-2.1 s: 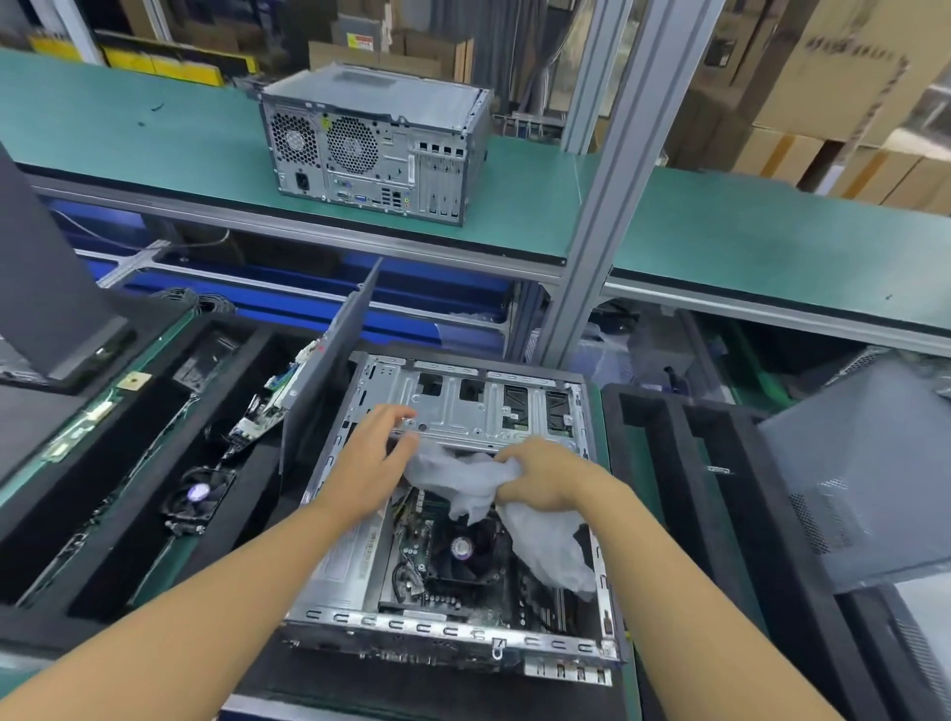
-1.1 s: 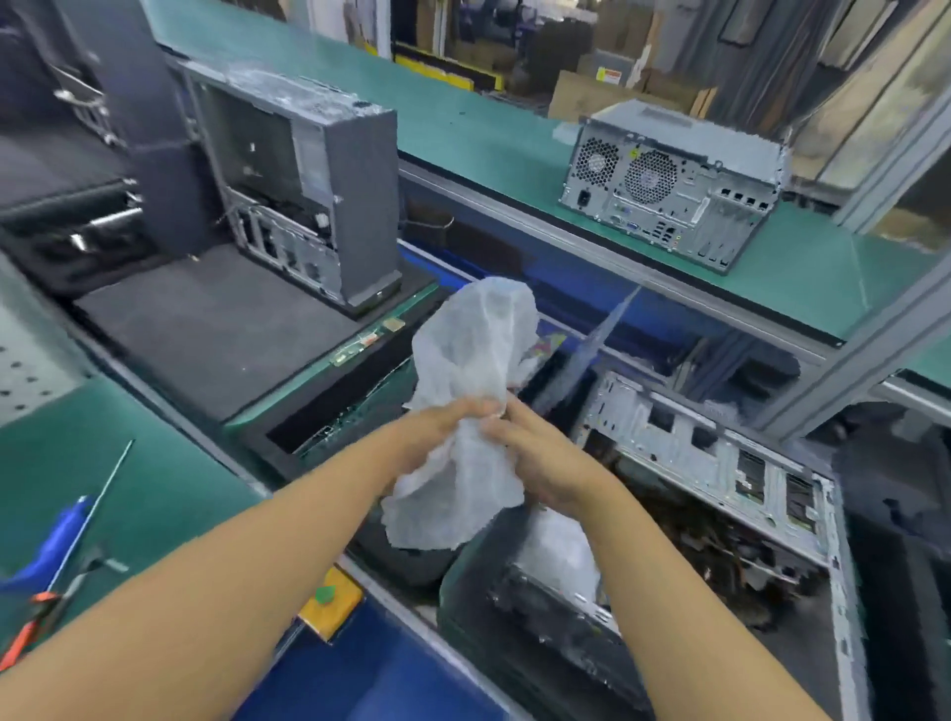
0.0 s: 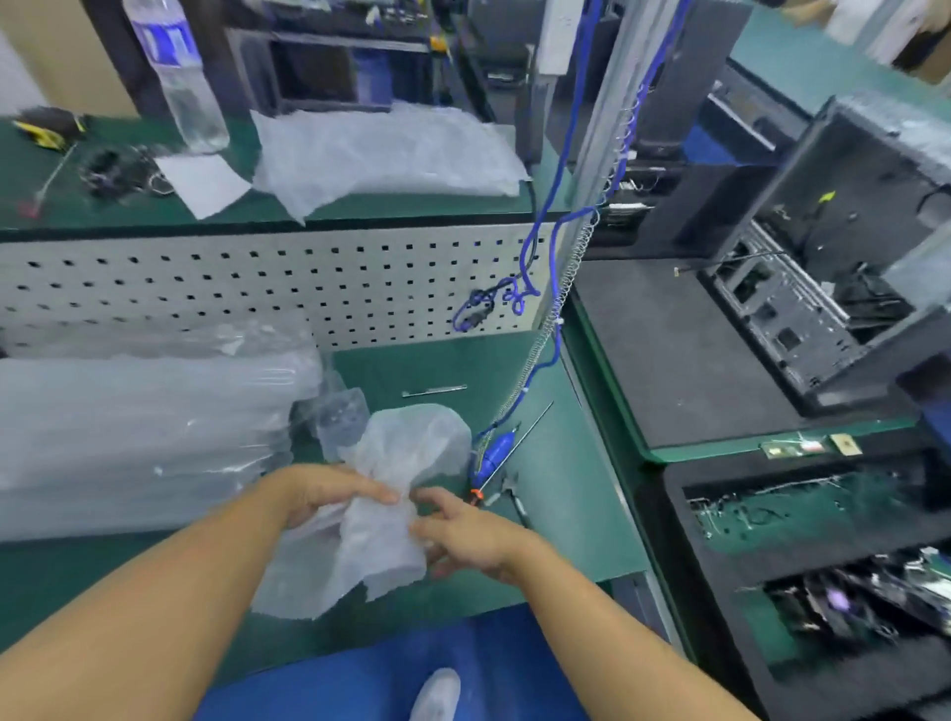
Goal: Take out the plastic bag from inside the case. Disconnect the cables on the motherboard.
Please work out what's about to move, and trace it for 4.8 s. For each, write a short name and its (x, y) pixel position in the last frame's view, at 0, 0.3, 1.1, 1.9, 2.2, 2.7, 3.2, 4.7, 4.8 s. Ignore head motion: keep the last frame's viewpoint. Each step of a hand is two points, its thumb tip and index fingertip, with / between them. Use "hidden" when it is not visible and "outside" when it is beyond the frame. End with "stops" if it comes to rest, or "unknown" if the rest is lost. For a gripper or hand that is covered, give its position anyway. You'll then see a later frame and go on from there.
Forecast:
translucent white plastic bag: (371, 508) (292, 494) (344, 489) hidden hidden hidden hidden hidden hidden
left hand: (403, 510)/(396, 503) (293, 432)/(311, 451) (414, 443)/(409, 431) (898, 710)/outside outside outside outside outside outside
right hand: (407, 530)/(408, 500) (338, 505)/(360, 445) (448, 509)/(448, 479) outside outside outside outside outside outside

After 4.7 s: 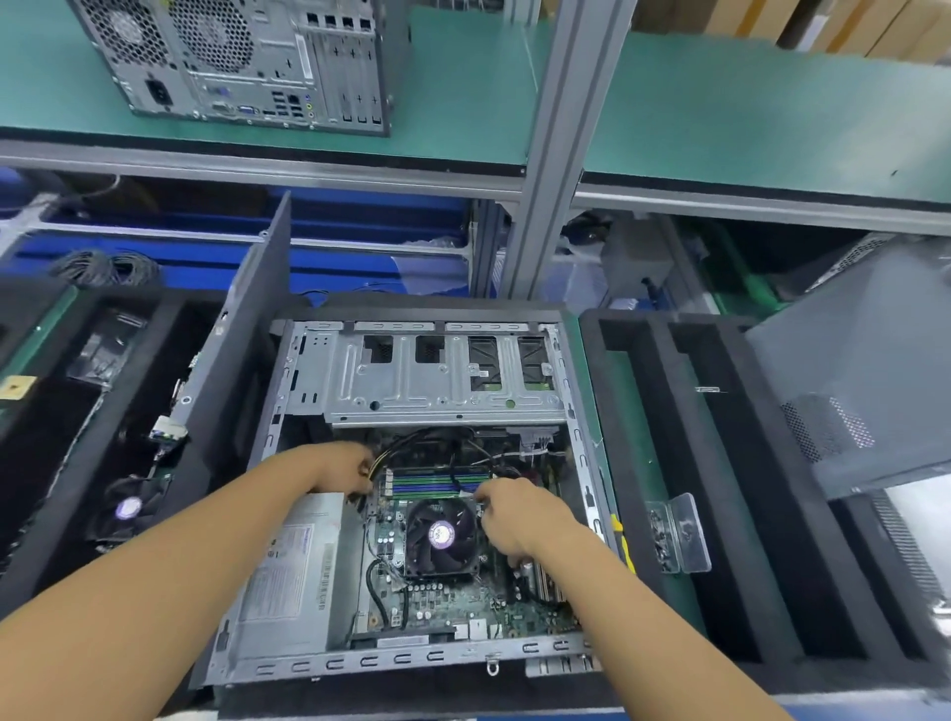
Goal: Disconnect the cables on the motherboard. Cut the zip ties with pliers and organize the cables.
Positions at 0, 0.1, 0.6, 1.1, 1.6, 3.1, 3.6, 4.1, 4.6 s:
left hand: (373, 485)/(365, 473) (376, 488)/(369, 483) (408, 462)/(390, 461) (475, 467)/(464, 474) (478, 454)/(453, 468) outside outside outside outside
right hand: (498, 509)/(473, 490) (497, 508)/(478, 496) (484, 498)/(490, 524) (517, 489)/(518, 510) (521, 454)/(536, 446) outside outside outside outside

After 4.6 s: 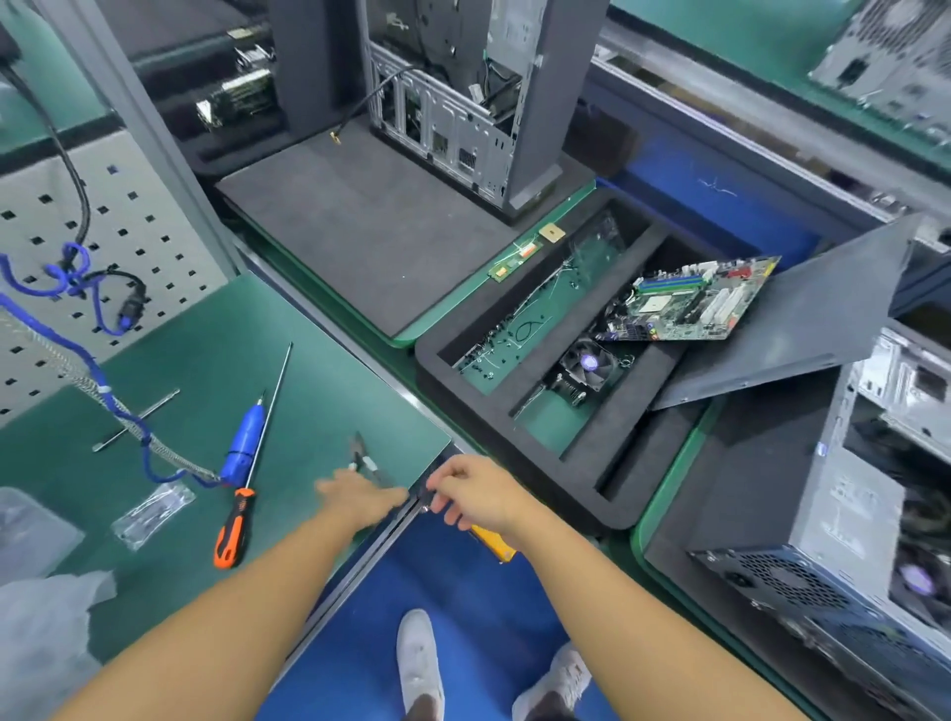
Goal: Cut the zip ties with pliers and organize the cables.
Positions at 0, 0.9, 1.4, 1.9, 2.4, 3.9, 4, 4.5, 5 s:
gray-handled cutting pliers: (361, 464) outside outside outside outside outside outside outside (768, 354)
white zip tie: outside outside outside outside outside outside outside outside (705, 407)
left hand: (403, 498)/(357, 494) outside outside outside outside outside outside outside (745, 379)/(731, 384)
right hand: (441, 482)/(430, 489) outside outside outside outside outside outside outside (744, 375)/(718, 377)

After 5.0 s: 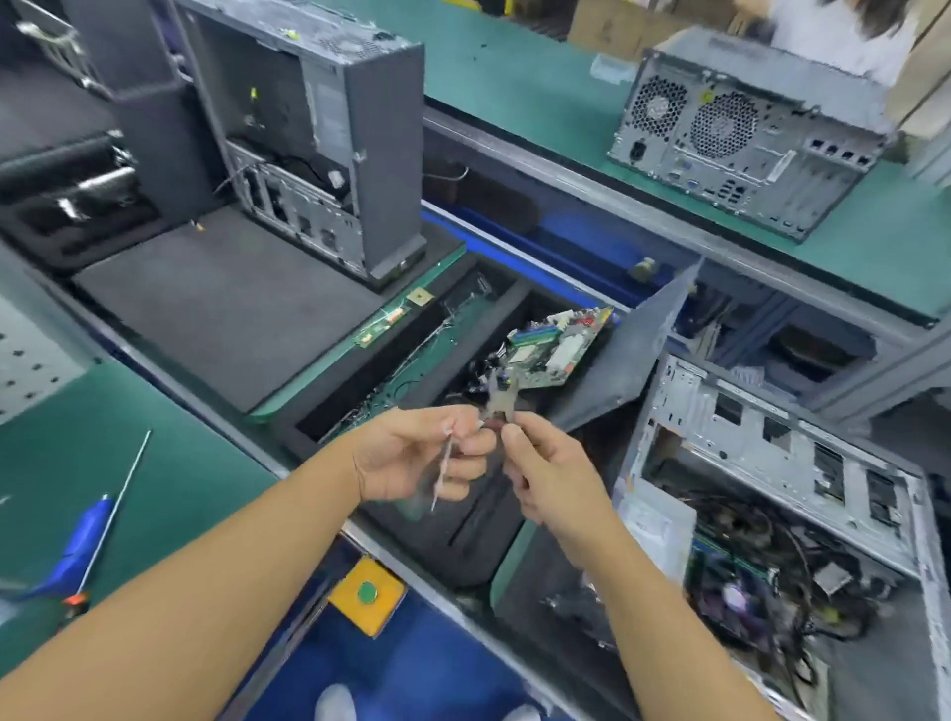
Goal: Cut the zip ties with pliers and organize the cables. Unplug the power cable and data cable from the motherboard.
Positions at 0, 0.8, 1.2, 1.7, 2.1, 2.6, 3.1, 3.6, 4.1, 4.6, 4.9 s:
gray-handled cutting pliers: (501, 409) (174, 528) (175, 539) (170, 539) (166, 539) (161, 539) (161, 539) hidden hidden hidden hidden
white zip tie: (443, 465) (149, 561) (175, 512) (333, 471) (340, 499) (246, 532) (210, 520) hidden hidden hidden hidden
left hand: (475, 435)/(469, 440) (172, 530)/(177, 532) (170, 511)/(174, 513) (355, 446)/(371, 443) (364, 483)/(375, 483) (244, 530)/(251, 522) (304, 479)/(327, 482) (617, 464)/(646, 475) (768, 559)/(793, 559) (820, 587)/(816, 584) (818, 588)/(801, 586)
right hand: (504, 427)/(487, 430) (199, 562)/(201, 538) (175, 560)/(186, 531) (345, 455)/(357, 456) (422, 525)/(415, 515) (319, 530)/(324, 516) (340, 524)/(331, 515) (634, 489)/(620, 490) (828, 611)/(832, 612) (838, 602)/(841, 591) (869, 581)/(829, 582)

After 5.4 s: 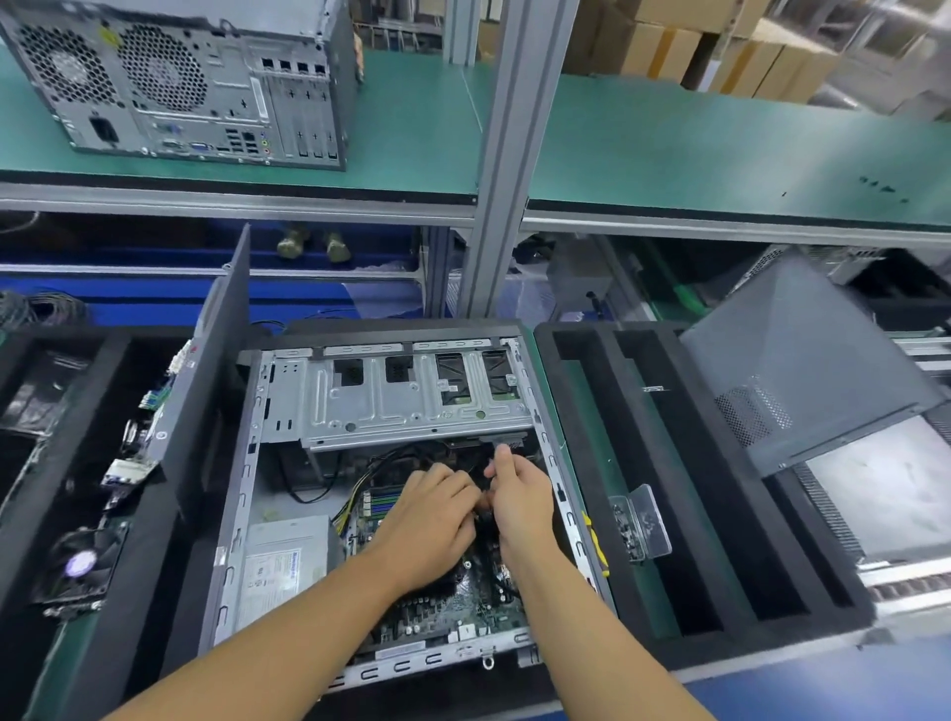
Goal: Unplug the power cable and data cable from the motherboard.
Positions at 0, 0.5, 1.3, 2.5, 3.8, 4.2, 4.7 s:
black SATA power cable: (484, 476) (485, 485) (492, 464) (471, 529) (398, 469) (397, 496) (387, 480)
left hand: (471, 512)/(474, 513) (467, 503)/(464, 521) (462, 530)/(451, 508) (459, 503)/(449, 523) (452, 479)/(469, 485) (433, 463)/(443, 469) (408, 469)/(423, 470)
right hand: (502, 447)/(486, 477) (500, 489)/(475, 513) (517, 437)/(510, 472) (502, 506)/(501, 541) (512, 504)/(501, 512) (522, 513)/(506, 516) (509, 476)/(493, 468)

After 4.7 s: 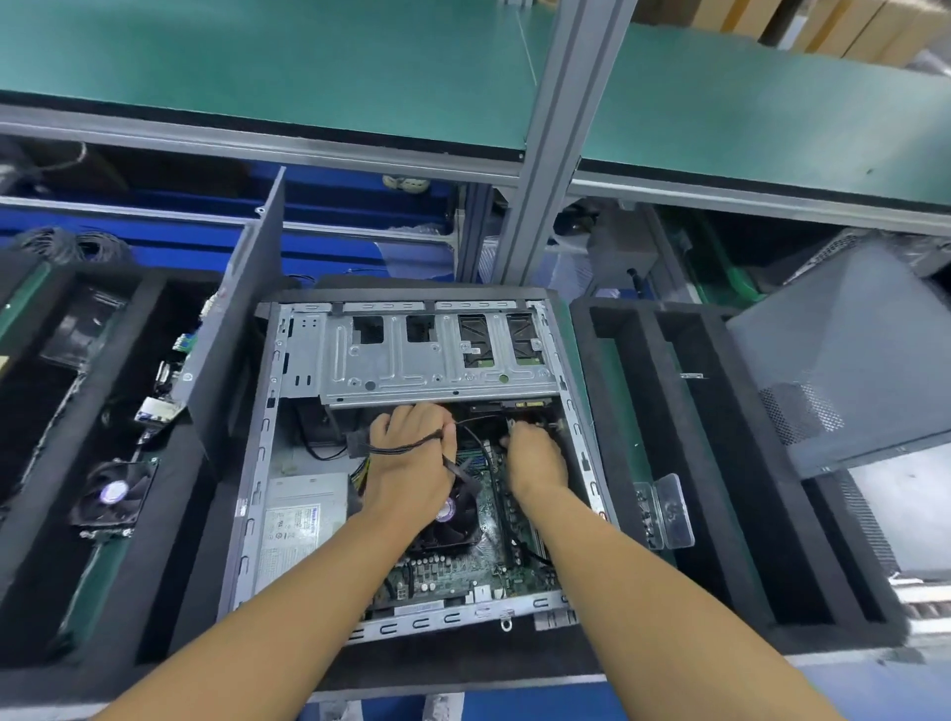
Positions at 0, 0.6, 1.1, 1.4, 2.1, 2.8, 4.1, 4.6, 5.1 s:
black SATA power cable: (409, 444) (413, 455) (417, 456) (423, 456) (425, 456) (437, 457) (437, 448) stops
left hand: (431, 435)/(446, 437) (426, 439)/(447, 441) (422, 454)/(446, 442) (425, 454)/(444, 439) (433, 453)/(444, 444) (440, 470)/(445, 444) (435, 464)/(446, 445) (436, 470)/(444, 445) (445, 483)/(448, 447)
right hand: (533, 452)/(516, 442) (526, 455)/(518, 450) (527, 457)/(523, 454) (528, 461)/(521, 456) (519, 442)/(529, 456) (518, 445)/(523, 451) (518, 442)/(529, 453) stops

